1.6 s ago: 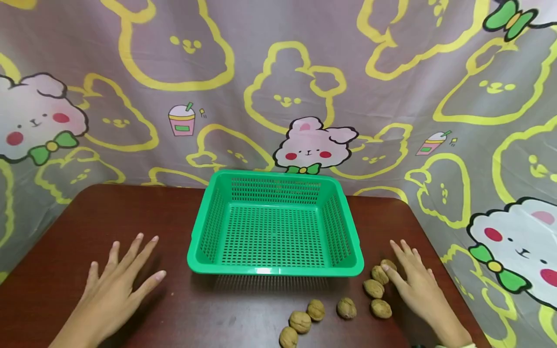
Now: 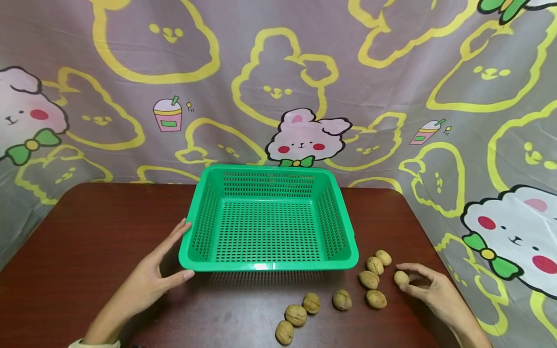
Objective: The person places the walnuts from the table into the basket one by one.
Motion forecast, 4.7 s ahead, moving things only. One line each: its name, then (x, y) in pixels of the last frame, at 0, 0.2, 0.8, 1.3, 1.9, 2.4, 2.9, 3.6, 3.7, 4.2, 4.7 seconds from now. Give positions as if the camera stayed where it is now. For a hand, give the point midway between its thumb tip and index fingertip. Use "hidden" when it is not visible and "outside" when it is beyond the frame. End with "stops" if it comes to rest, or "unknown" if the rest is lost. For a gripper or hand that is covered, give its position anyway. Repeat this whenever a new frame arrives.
small round walnut: (401, 278) (400, 278) (397, 274) (385, 248) (340, 218) (299, 199) (258, 200) (228, 237) (227, 238) (224, 244) (223, 245)
right hand: (399, 278) (398, 279) (394, 272) (384, 248) (338, 217) (298, 199) (257, 201) (225, 238) (224, 240) (221, 246) (220, 246)

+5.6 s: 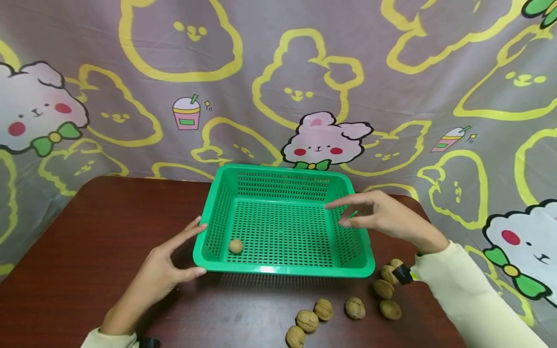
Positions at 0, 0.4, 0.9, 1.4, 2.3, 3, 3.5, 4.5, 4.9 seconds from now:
small oval walnut: (397, 265) (397, 265) (397, 265) (397, 265) (399, 267) (403, 255) (402, 241) (339, 210) (299, 198)
right hand: (334, 217) (390, 240) (410, 260) (403, 265) (398, 268) (404, 254) (404, 242) (338, 208) (299, 196)

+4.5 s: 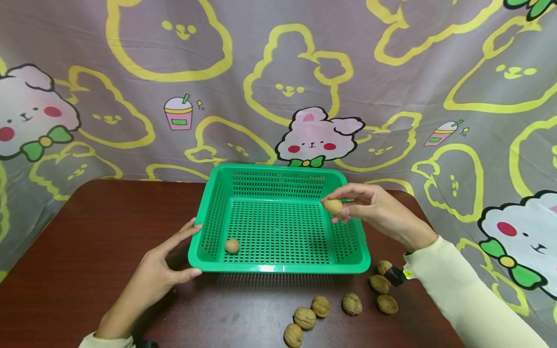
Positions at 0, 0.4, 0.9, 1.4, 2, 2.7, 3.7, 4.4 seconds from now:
small oval walnut: (332, 206) (293, 195) (253, 202) (237, 223) (233, 228) stops
right hand: (333, 204) (293, 194) (251, 202) (235, 223) (231, 229) (237, 220) (350, 222) (399, 261)

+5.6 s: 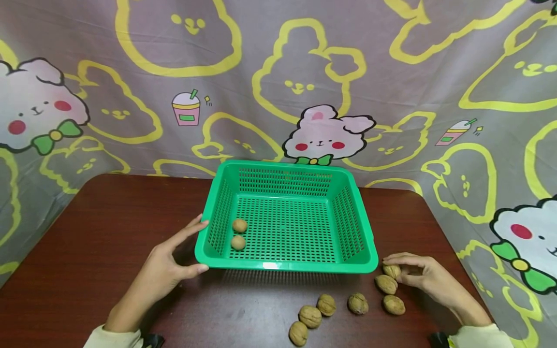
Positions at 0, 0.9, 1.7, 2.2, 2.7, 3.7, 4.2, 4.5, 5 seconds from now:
tan walnut: (392, 271) (392, 237) (322, 190) (275, 185) (247, 195) (242, 205) stops
right hand: (389, 271) (394, 236) (323, 189) (274, 183) (246, 194) (241, 201) (285, 191) (334, 213) (400, 258)

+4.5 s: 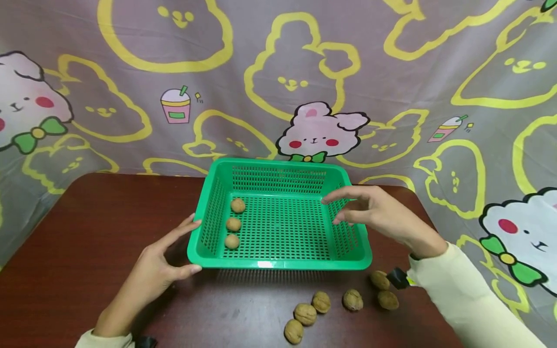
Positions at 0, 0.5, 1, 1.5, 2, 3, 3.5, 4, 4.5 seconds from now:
brown oval walnut: (387, 300) (387, 300) (387, 300) (391, 304) (391, 304) (368, 247) (325, 206) (279, 205) (257, 226)
right hand: (329, 211) (395, 255) (400, 301) (390, 303) (388, 304) (368, 246) (322, 207) (277, 204) (253, 227)

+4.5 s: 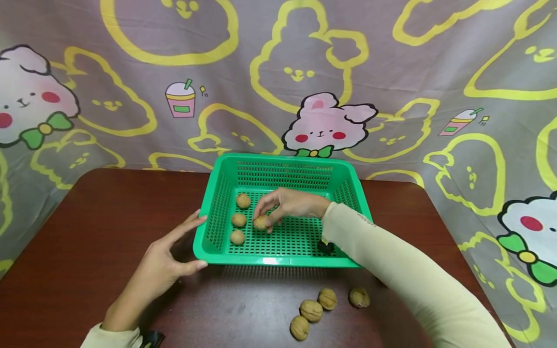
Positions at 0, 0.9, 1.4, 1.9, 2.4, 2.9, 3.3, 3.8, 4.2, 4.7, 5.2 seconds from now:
brown oval walnut: (262, 222) (260, 234) stops
elongated tan walnut: (388, 277) (388, 277) (388, 277) (388, 277) (388, 277) (388, 277) (388, 277) (386, 276) (385, 276) (393, 257) (387, 224)
right hand: (258, 223) (258, 237) (257, 230) (295, 209) (373, 233) (405, 267) (394, 271) (386, 275) (385, 275) (396, 257) (388, 220)

